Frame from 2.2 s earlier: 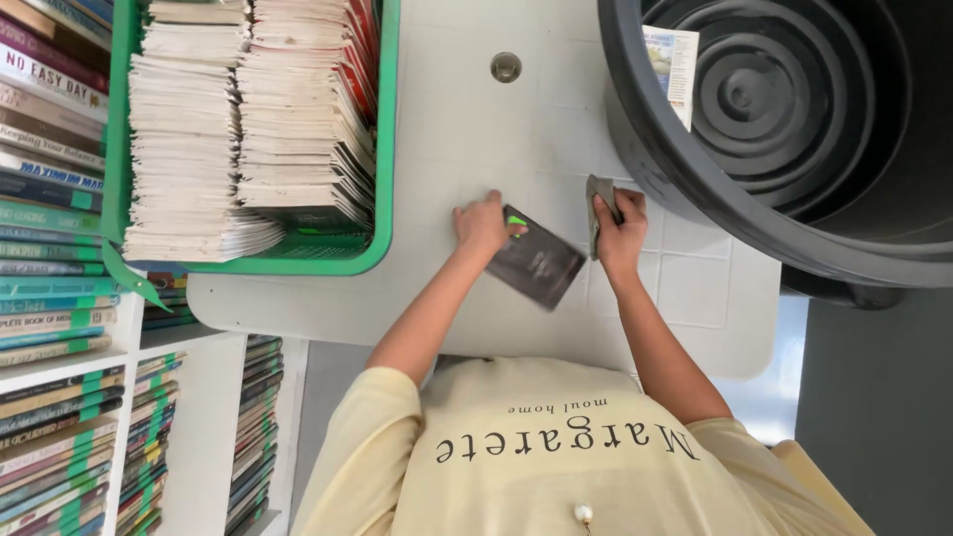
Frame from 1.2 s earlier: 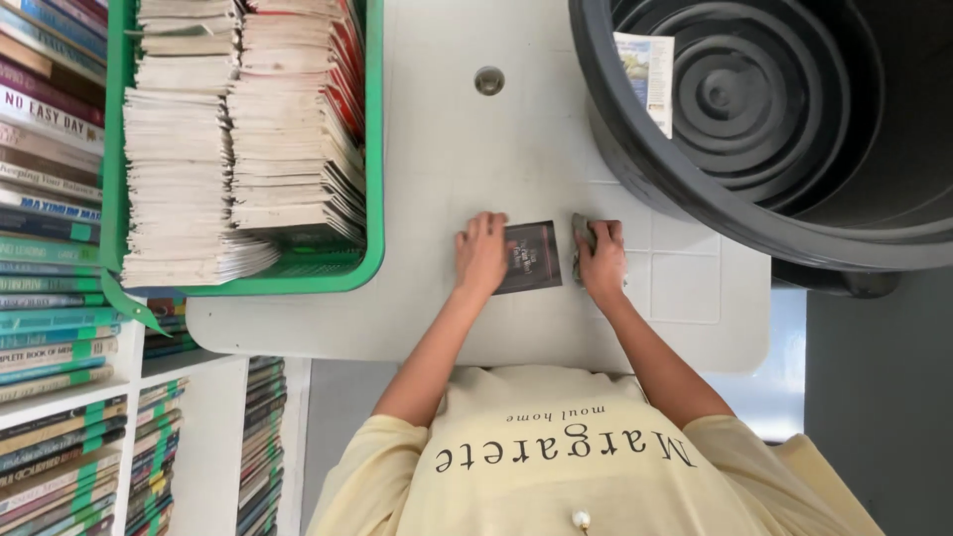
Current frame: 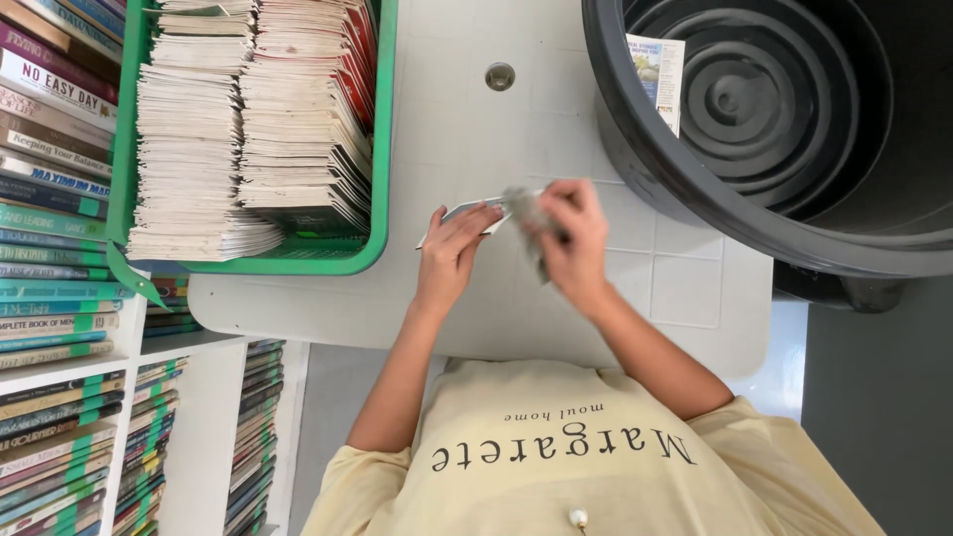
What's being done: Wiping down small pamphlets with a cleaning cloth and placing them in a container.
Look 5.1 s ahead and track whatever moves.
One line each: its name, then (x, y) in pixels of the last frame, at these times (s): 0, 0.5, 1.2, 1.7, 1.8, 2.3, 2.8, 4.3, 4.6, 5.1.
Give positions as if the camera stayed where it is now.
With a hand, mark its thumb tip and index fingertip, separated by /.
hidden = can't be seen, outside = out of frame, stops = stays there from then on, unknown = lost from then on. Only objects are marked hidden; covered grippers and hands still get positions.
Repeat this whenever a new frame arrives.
grey-green cleaning cloth: (529, 223) (535, 223) (481, 271) (529, 270) (534, 277) (556, 224) (565, 254) (771, 88) (701, 138) (703, 137)
dark pamphlet with green sticker: (469, 216) (492, 213) (519, 222) (483, 231) (494, 241) (484, 226) (474, 243) (752, 12) (693, 80) (689, 90)
left hand: (485, 228)/(503, 215) (468, 235)/(477, 220) (463, 263)/(478, 258) (481, 271)/(500, 238) (522, 305)/(520, 251) (467, 244)/(476, 228) (435, 251)/(470, 238) (739, 35)/(780, 42) (764, 15)/(792, 18) (771, 8)/(793, 15)
right hand: (521, 217)/(534, 209) (523, 206)/(524, 194) (465, 264)/(474, 255) (511, 209)/(506, 221) (504, 224)/(502, 222) (541, 192)/(549, 177) (537, 216)/(545, 204) (747, 33)/(735, 39) (680, 96)/(685, 104) (682, 91)/(689, 108)

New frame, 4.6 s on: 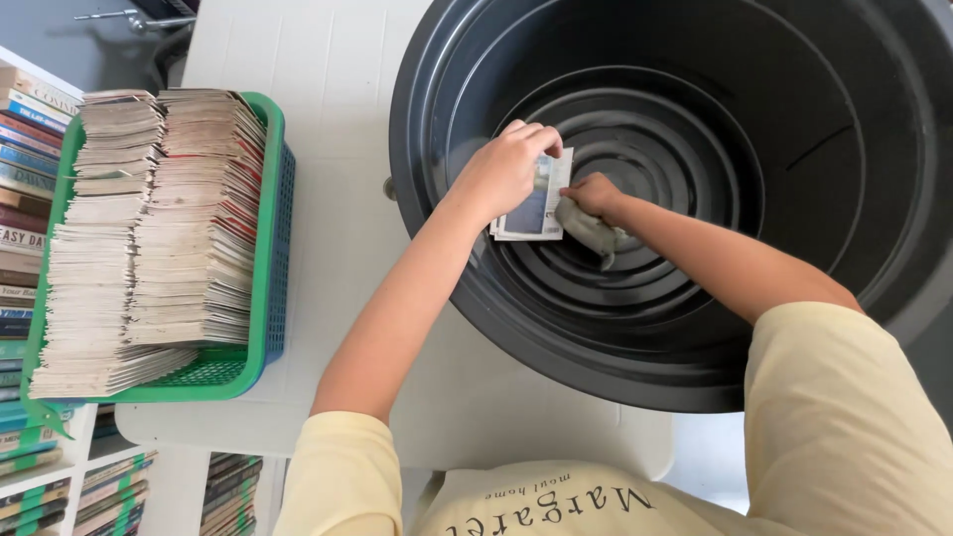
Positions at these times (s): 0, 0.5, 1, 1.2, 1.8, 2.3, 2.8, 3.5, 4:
grey-green cleaning cloth: (587, 229) (584, 230) (554, 143) (449, 279) (276, 393) (294, 396) (296, 393) (378, 355) (367, 362)
dark pamphlet with green sticker: (535, 194) (529, 205) (498, 190) stops
dark pamphlet with green sticker: hidden hidden hidden hidden hidden (149, 373) (152, 379) (185, 422) (387, 324)
left hand: (527, 161)/(550, 161) (528, 156)/(547, 160) (465, 130)/(450, 98) (330, 277)/(320, 269) (175, 392)/(159, 363) (187, 396)/(190, 366) (149, 383)/(104, 359) (173, 364)/(178, 354) (361, 381)/(339, 335)
right hand: (557, 194)/(568, 199) (554, 191)/(569, 204) (547, 110)/(550, 88) (449, 260)/(439, 216) (264, 378)/(271, 357) (284, 381)/(292, 361) (285, 380)/(291, 360) (372, 333)/(381, 317) (363, 378)/(359, 362)

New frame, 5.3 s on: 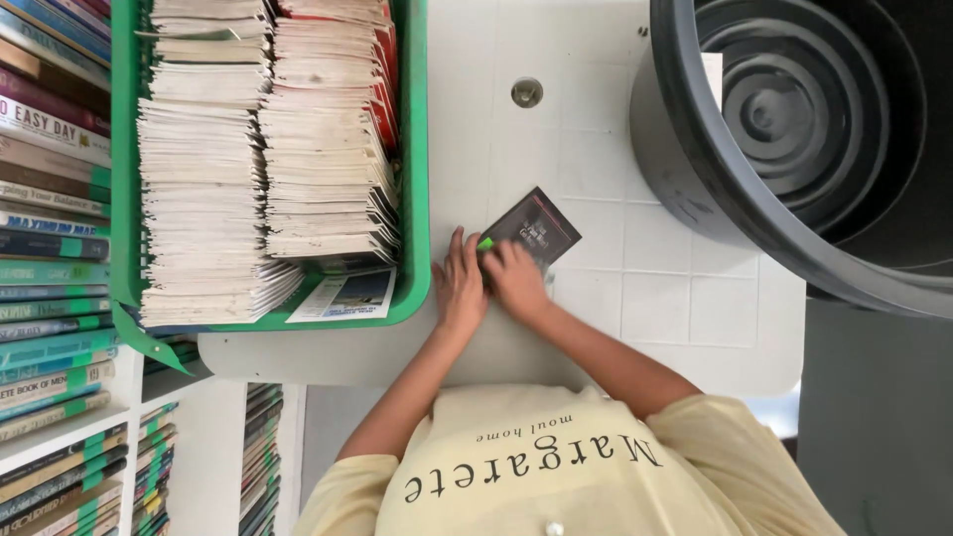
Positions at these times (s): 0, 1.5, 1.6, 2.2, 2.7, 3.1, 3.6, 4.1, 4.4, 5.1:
grey-green cleaning cloth: (539, 272) (517, 261) (566, 253) (537, 293) (566, 219) (578, 208) (625, 231) (516, 253) (559, 243) (610, 257)
dark pamphlet with green sticker: (532, 234) (515, 242) (517, 244) (504, 304) (517, 284) (516, 282) (526, 253) (535, 264) (533, 269) (548, 279)
left hand: (490, 292)/(474, 234) (469, 229)/(462, 233) (472, 231)/(462, 233) (473, 318)/(489, 307) (488, 320)/(488, 289) (499, 301)/(496, 285) (522, 212)/(512, 204) (491, 277)/(486, 281) (494, 282)/(490, 288) (500, 297)/(504, 279)
right hand: (488, 275)/(490, 265) (519, 274)/(522, 261) (565, 253)/(572, 235) (530, 285)/(542, 280) (564, 219)/(573, 208) (569, 206)/(579, 196) (627, 206)/(634, 210) (520, 263)/(520, 254) (558, 231)/(560, 226) (618, 234)/(617, 235)

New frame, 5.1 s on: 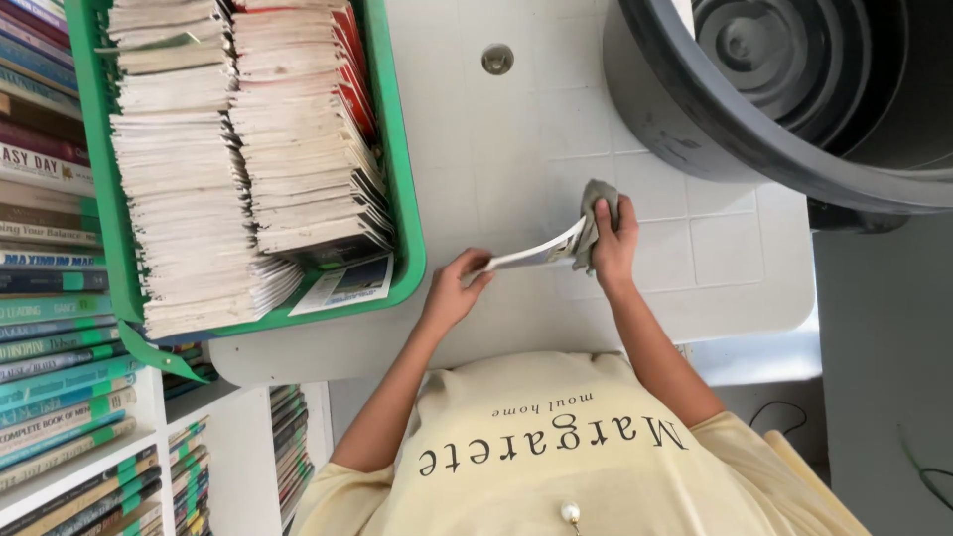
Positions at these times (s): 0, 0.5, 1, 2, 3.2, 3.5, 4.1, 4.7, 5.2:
grey-green cleaning cloth: (593, 220) (561, 215) (563, 208) (544, 227) (499, 268) (554, 255) (615, 228) (871, 187) (838, 33)
dark pamphlet with green sticker: (536, 252) (514, 253) (512, 253) (470, 258) (465, 229) (511, 261) (523, 253) (739, 104) outside
left hand: (492, 276)/(492, 257) (491, 270)/(512, 240) (473, 278)/(497, 252) (499, 249)/(509, 238) (443, 210)/(436, 185) (504, 250)/(508, 244) (500, 252)/(509, 246) (765, 85)/(834, 79) outside
right hand: (597, 196)/(596, 197) (552, 216)/(562, 202) (556, 191)/(566, 178) (513, 216)/(540, 199) (487, 289)/(492, 254) (534, 259)/(535, 240) (602, 193)/(605, 183) (845, 147)/(853, 124) outside

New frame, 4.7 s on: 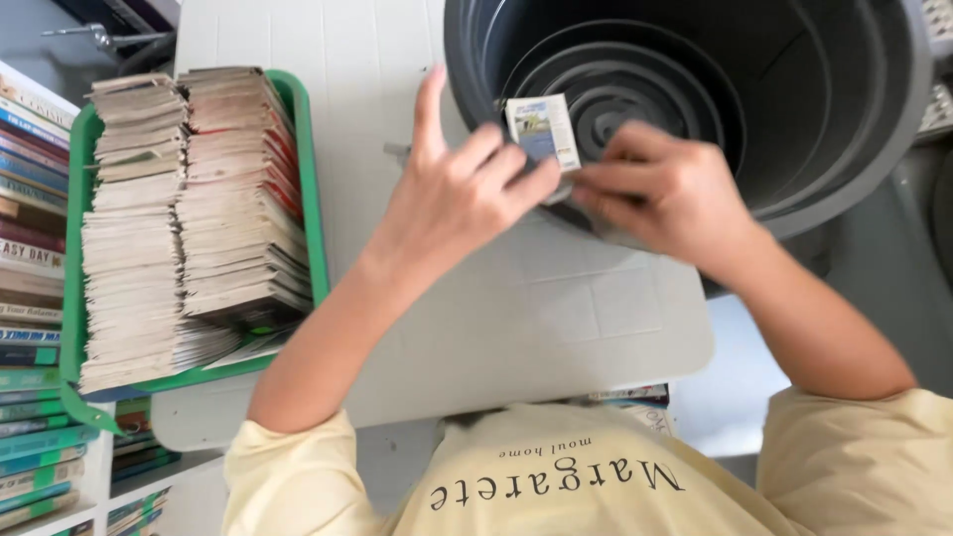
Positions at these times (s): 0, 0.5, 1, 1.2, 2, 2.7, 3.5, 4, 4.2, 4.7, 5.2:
grey-green cleaning cloth: (610, 220) (666, 110) (590, 205) (593, 203) (630, 90) (374, 333) (447, 288) (483, 295) (461, 274) (476, 229) (451, 268)
dark pamphlet with green sticker: (499, 168) (577, 29) (540, 139) (542, 137) (578, 111) stops
dark pamphlet with green sticker: (256, 347) (256, 347) (256, 347) (256, 347) (264, 330) (271, 315) (316, 314) (454, 274) (453, 286) stops
left hand: (517, 154)/(551, 146) (551, 55)/(559, 34) (549, 85)/(555, 73) (552, 85)/(556, 76) (604, 92)/(597, 52) (251, 312)/(260, 295) (297, 284)/(300, 280) (433, 324)/(408, 276) (433, 326)/(413, 282) (443, 332)/(398, 276) (439, 330)/(405, 269)
right hand: (585, 192)/(581, 176) (651, 63)/(644, 52) (560, 175)/(574, 166) (564, 175)/(575, 171) (634, 10)/(622, 11) (353, 346)/(352, 308) (442, 264)/(445, 252) (450, 316)/(442, 313) (458, 279)/(449, 275) (474, 235)/(469, 226) (448, 274)/(447, 274)

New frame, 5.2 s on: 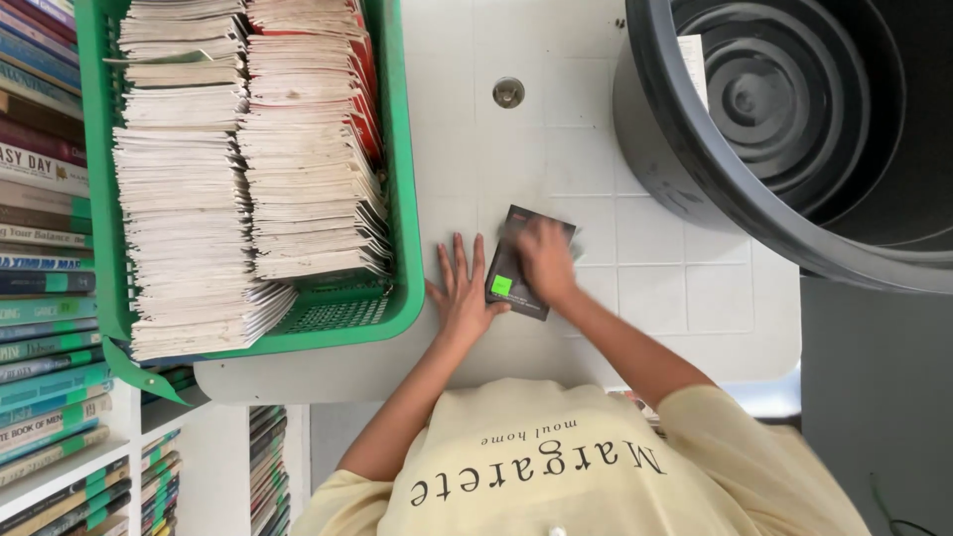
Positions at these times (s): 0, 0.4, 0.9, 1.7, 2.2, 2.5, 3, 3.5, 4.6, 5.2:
grey-green cleaning cloth: (524, 238) (574, 269) (615, 279) (514, 224) (600, 252) (501, 268) (527, 217) (625, 229) (495, 212) (551, 167)
dark pamphlet with green sticker: (527, 264) (539, 258) (545, 266) (490, 260) (513, 263) (509, 265) (504, 279) (530, 276) (491, 259) (499, 251)
left hand: (507, 308)/(479, 237) (513, 304)/(511, 246) (537, 244)/(521, 207) (471, 259)/(454, 243) (479, 322)/(497, 291) (477, 338)/(494, 309) (476, 345)/(494, 313) (542, 262)/(555, 205) (463, 287)/(466, 285) (464, 262)/(460, 274)
right hand: (519, 244)/(518, 244) (536, 277)/(529, 272) (609, 280)/(615, 271) (513, 229)/(510, 216) (595, 241)/(604, 227) (501, 275)/(495, 262) (522, 217)/(524, 214) (622, 209)/(625, 207) (496, 214)/(493, 210) (547, 175)/(552, 163)

